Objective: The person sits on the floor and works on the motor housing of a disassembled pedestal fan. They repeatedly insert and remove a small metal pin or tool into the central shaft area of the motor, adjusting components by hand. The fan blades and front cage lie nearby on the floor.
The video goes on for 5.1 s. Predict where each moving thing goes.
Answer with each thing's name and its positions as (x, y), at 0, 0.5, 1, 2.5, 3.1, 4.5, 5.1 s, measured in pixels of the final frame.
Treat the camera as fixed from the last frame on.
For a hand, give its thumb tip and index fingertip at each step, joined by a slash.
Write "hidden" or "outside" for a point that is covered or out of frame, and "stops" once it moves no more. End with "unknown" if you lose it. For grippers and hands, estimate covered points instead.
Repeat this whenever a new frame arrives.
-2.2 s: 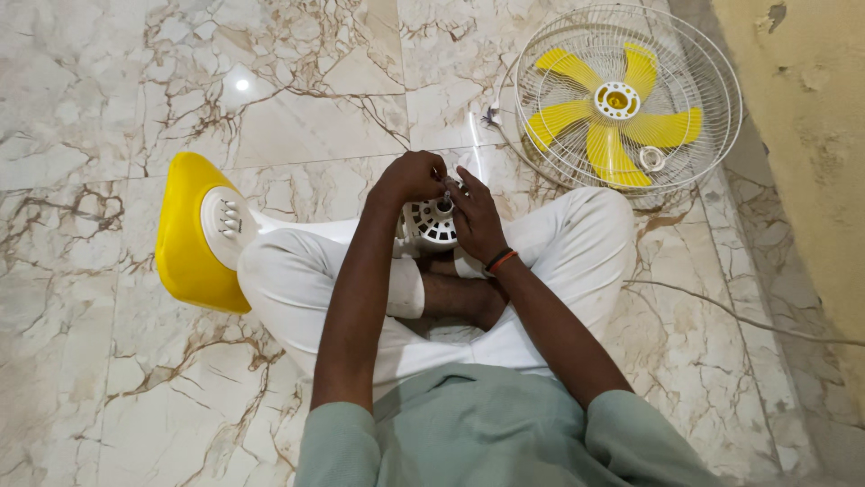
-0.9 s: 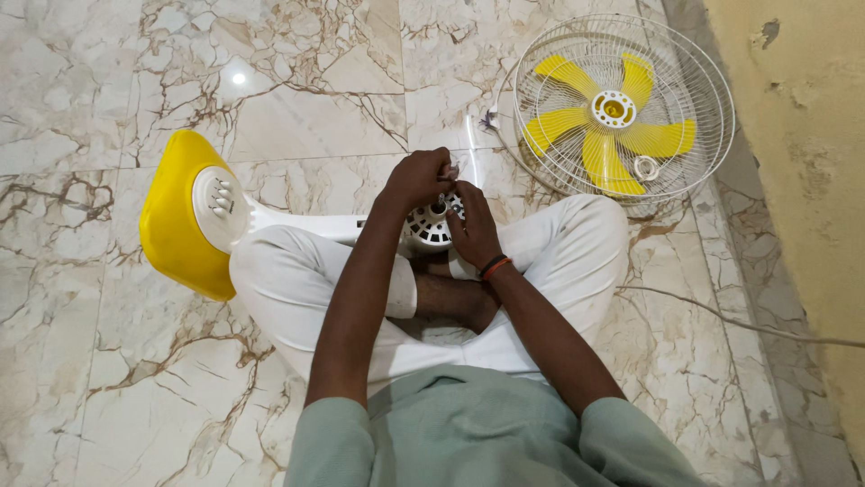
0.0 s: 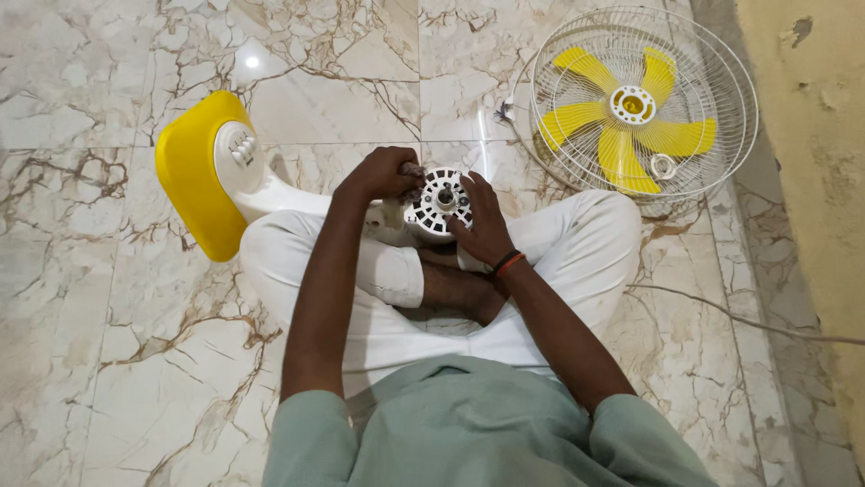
white fan body with yellow base: (308, 204) (309, 204) (312, 205) (320, 198) (314, 198) (320, 191) (319, 194)
small gray-purple rag: (414, 176) (438, 166) (429, 147) (451, 115) (455, 151) (473, 159) (491, 174)
left hand: (418, 183)/(413, 173) (432, 173)/(434, 165) (434, 152)/(425, 148) (447, 128)/(449, 106) (385, 234)/(377, 189) (446, 214)/(424, 146) (446, 216)/(421, 150)
right hand: (450, 222)/(461, 181) (437, 237)/(446, 174) (454, 213)/(453, 153) (450, 125)/(444, 113) (456, 145)/(450, 143) (488, 164)/(481, 156) (505, 173)/(494, 167)

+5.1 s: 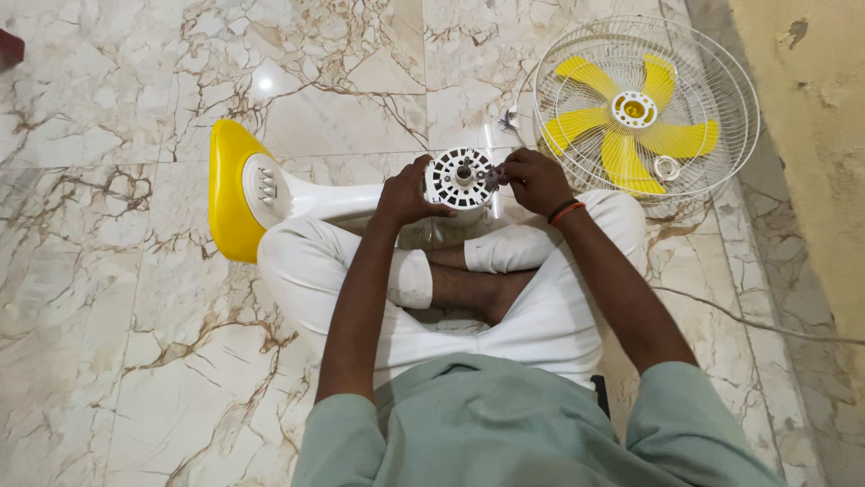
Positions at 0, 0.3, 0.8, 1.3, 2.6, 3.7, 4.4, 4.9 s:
small gray-purple rag: (493, 177) (477, 177) (475, 191) (480, 180) (490, 197) hidden hidden hidden
left hand: (452, 219)/(426, 157) (451, 220)/(425, 158) (452, 217)/(423, 157) (452, 215)/(423, 156) (451, 216)/(421, 159) (428, 212)/(414, 173) (452, 215)/(461, 193) (459, 215)/(459, 191)
right hand: (507, 175)/(496, 170) (482, 194)/(478, 177) (482, 192)/(475, 176) (470, 213)/(463, 200) (455, 227)/(451, 217) (483, 211)/(492, 207) (464, 217)/(458, 207) (465, 208)/(460, 197)

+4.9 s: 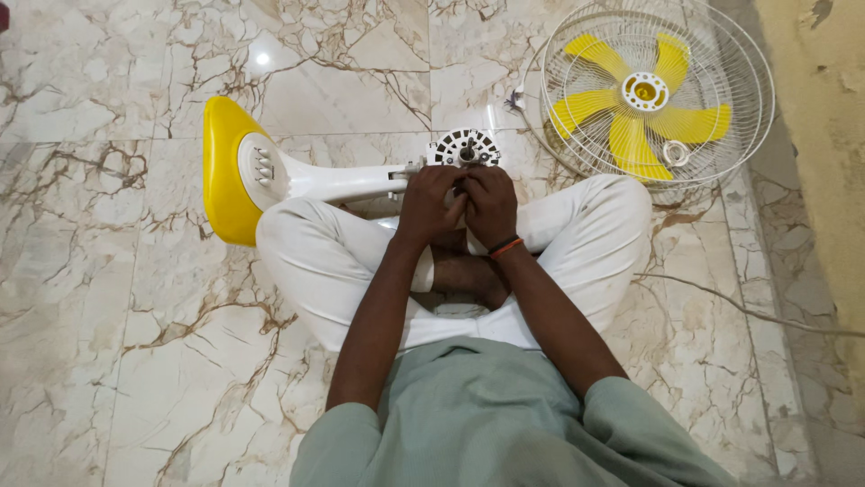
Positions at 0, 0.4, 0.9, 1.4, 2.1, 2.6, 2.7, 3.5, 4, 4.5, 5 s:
small gray-purple rag: hidden (461, 175) (473, 172) (459, 169) (438, 155) (453, 158) (454, 168) (468, 123) (434, 162) (434, 178) (439, 170)
left hand: (464, 198)/(465, 173) (447, 177)/(449, 168) (467, 189)/(472, 174) (457, 175)/(462, 174) (438, 173)/(443, 166) (446, 168)/(452, 159) (448, 181)/(452, 175) (458, 127)/(466, 123) (421, 164)/(429, 163) (429, 181)/(436, 178) (432, 177)/(439, 170)
right hand: (470, 190)/(465, 178) (473, 197)/(466, 183) (478, 194)/(481, 164) (489, 183)/(494, 164) (484, 185)/(487, 171) (480, 185)/(482, 174) stops

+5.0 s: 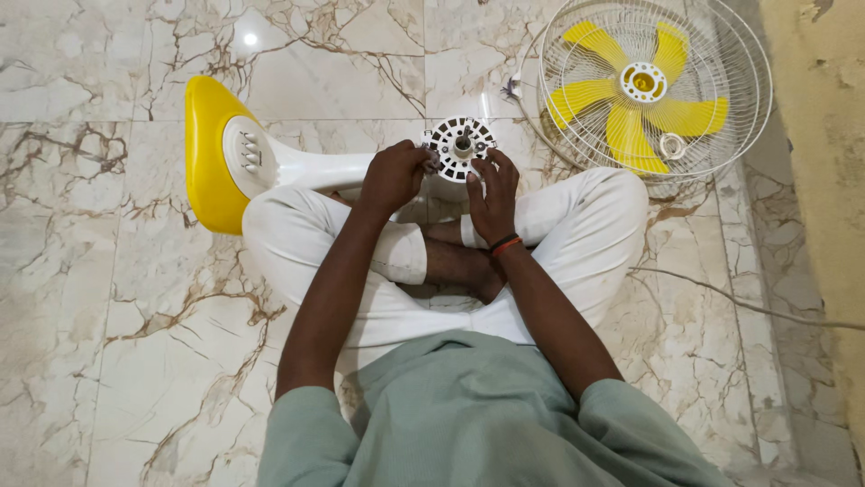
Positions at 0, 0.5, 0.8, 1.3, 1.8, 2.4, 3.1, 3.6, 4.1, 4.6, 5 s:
small gray-purple rag: (430, 158) (426, 154) (427, 161) (426, 154) (428, 149) (432, 152) (432, 160) (439, 161) (446, 168) (453, 175) (482, 166)
left hand: (423, 165)/(430, 158) (427, 159)/(429, 153) (427, 167)/(432, 160) (428, 165)/(432, 158) (431, 159)/(431, 157) (431, 161)/(431, 160) (428, 167)/(432, 162) (437, 177)/(441, 172) (459, 184)/(462, 177) (460, 181)/(455, 163) (422, 153)/(416, 144)
right hand: (469, 177)/(472, 165) (469, 178)/(472, 165) (469, 176)/(473, 163) (467, 177)/(471, 163) (468, 176)/(472, 164) (467, 177)/(472, 164) (467, 175)/(471, 161) (469, 176)/(473, 164) (477, 177)/(475, 167) (456, 200)/(461, 160) (484, 179)/(483, 153)

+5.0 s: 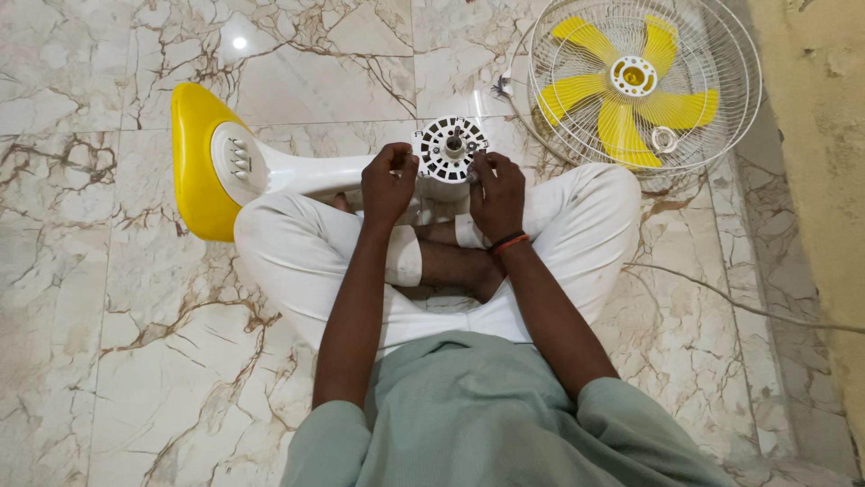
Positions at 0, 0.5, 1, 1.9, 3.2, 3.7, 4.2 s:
small gray-purple rag: (476, 168) (459, 178) (468, 174) hidden (473, 149) (447, 186) (483, 150)
left hand: (416, 157)/(409, 147) (427, 161)/(407, 140) (443, 176)/(408, 140) (443, 191)/(410, 145) (450, 195)/(415, 149) (443, 191)/(415, 153) (443, 198)/(413, 156)
right hand: (478, 180)/(476, 154) (459, 194)/(448, 182) (471, 180)/(467, 161) (437, 174)/(429, 162) (486, 159)/(469, 142) (467, 188)/(453, 179) (497, 149)/(486, 136)

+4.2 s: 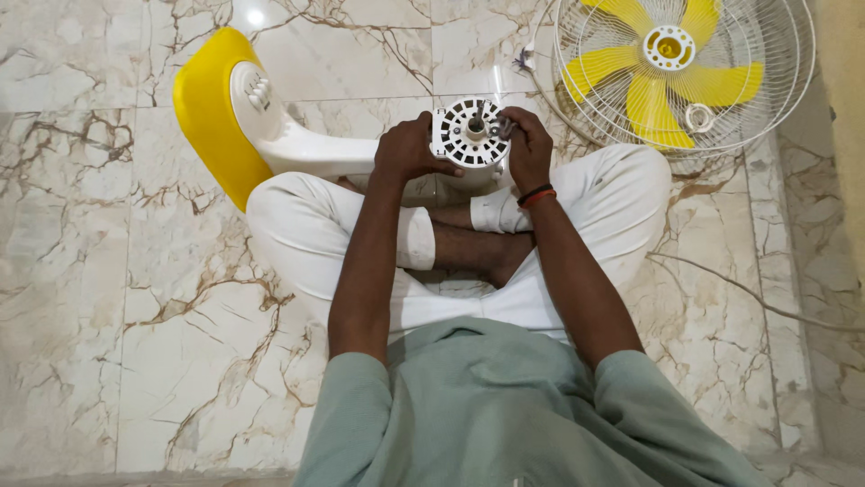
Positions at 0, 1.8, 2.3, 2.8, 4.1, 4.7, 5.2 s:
small gray-purple rag: (503, 127) (456, 138) (461, 139) (453, 136) (429, 129) (432, 132) (438, 125)
left hand: (459, 177)/(430, 133) outside unknown
right hand: (518, 126)/(507, 112) (466, 151)/(461, 141) (470, 151)/(465, 138) (466, 151)/(460, 142) (430, 172)/(426, 133) (424, 182)/(423, 137) (432, 182)/(432, 136)

